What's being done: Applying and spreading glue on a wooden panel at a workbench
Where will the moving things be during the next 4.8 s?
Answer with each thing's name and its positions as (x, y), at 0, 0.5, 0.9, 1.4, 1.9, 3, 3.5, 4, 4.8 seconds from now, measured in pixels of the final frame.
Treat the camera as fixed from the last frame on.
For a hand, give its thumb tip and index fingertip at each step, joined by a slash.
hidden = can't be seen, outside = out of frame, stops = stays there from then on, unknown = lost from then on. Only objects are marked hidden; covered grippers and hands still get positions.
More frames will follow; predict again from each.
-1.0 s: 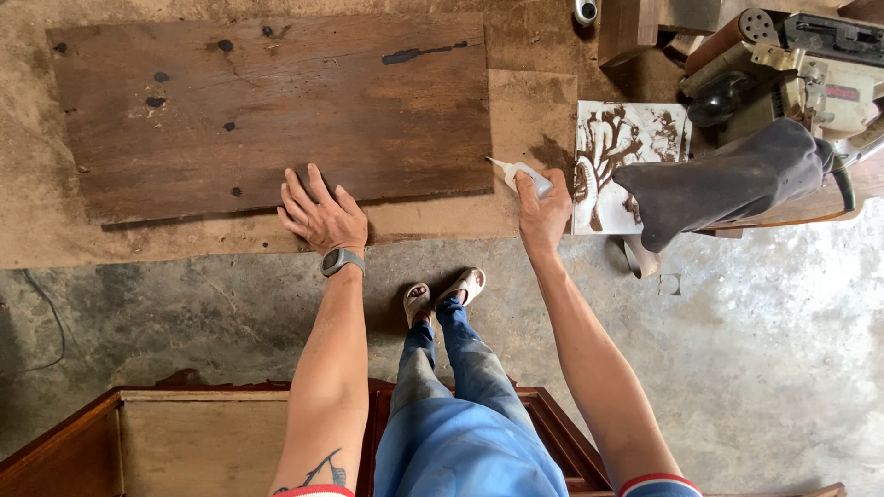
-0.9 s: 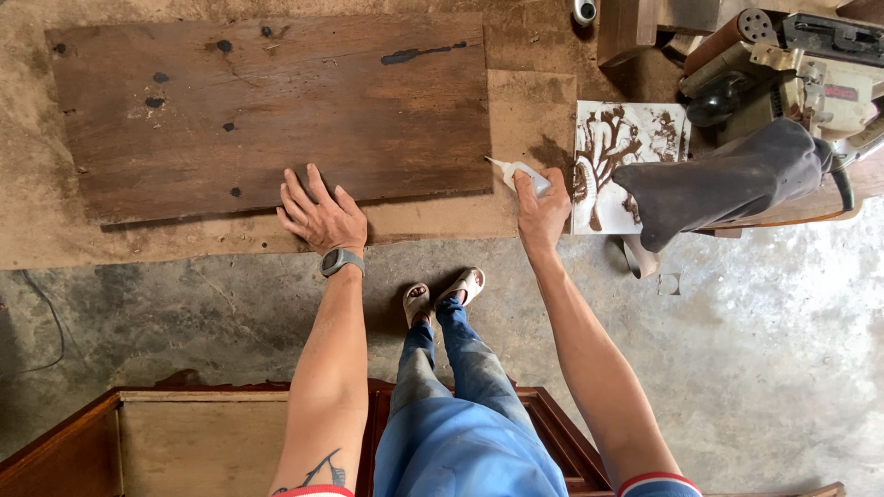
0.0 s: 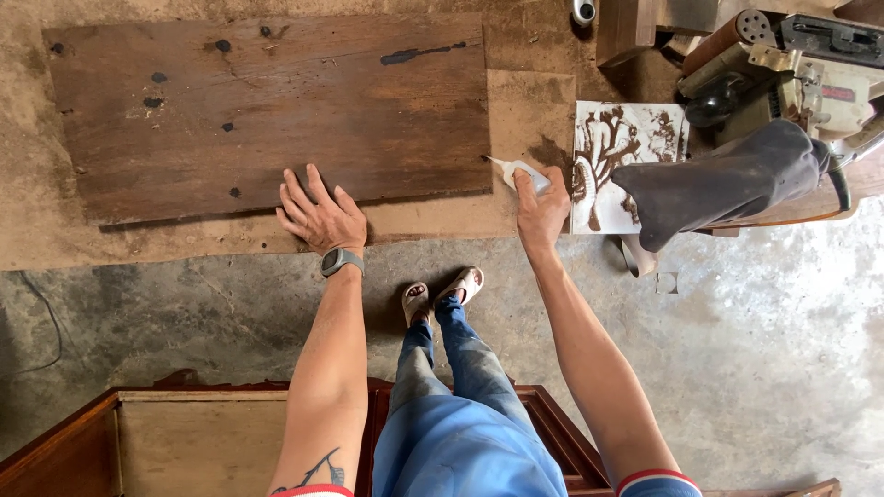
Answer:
small white plastic glue bottle: (524, 177) (519, 177) (536, 160) (541, 125) stops
right hand: (513, 174)/(525, 180) (514, 174)/(525, 181) (537, 164)/(544, 162) (517, 129)/(549, 114) (590, 177)/(622, 172) (581, 152)/(588, 166) (478, 92)/(486, 101) (475, 98)/(490, 109) (497, 151)/(522, 144)

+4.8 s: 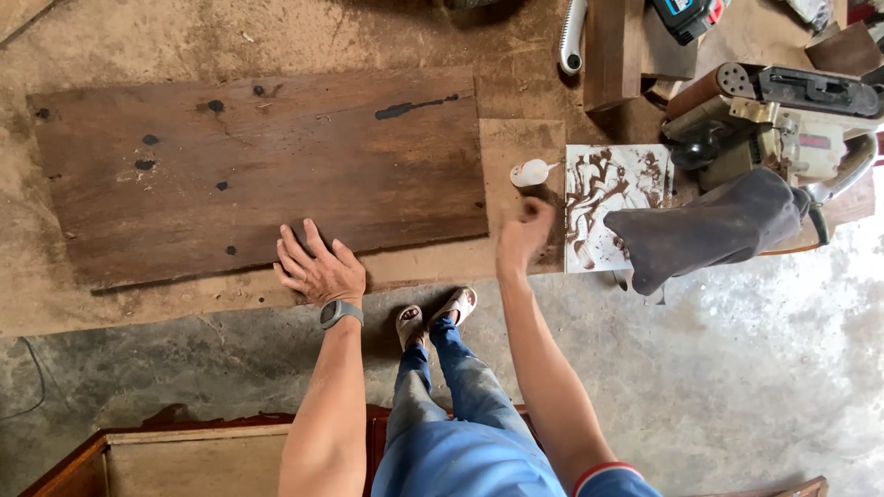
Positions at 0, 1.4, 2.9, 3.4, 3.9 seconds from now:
small white plastic glue bottle: (530, 173) (503, 177) (505, 181) (505, 242) (554, 111)
left hand: (332, 241)/(306, 220) (333, 244)/(308, 216) (334, 241)/(308, 215) (478, 260)/(462, 230) (568, 128)/(550, 109)
right hand: (493, 202)/(517, 193) (496, 179)/(510, 180) (498, 185)/(515, 183) (493, 268)/(521, 241) (704, 324)/(708, 294)

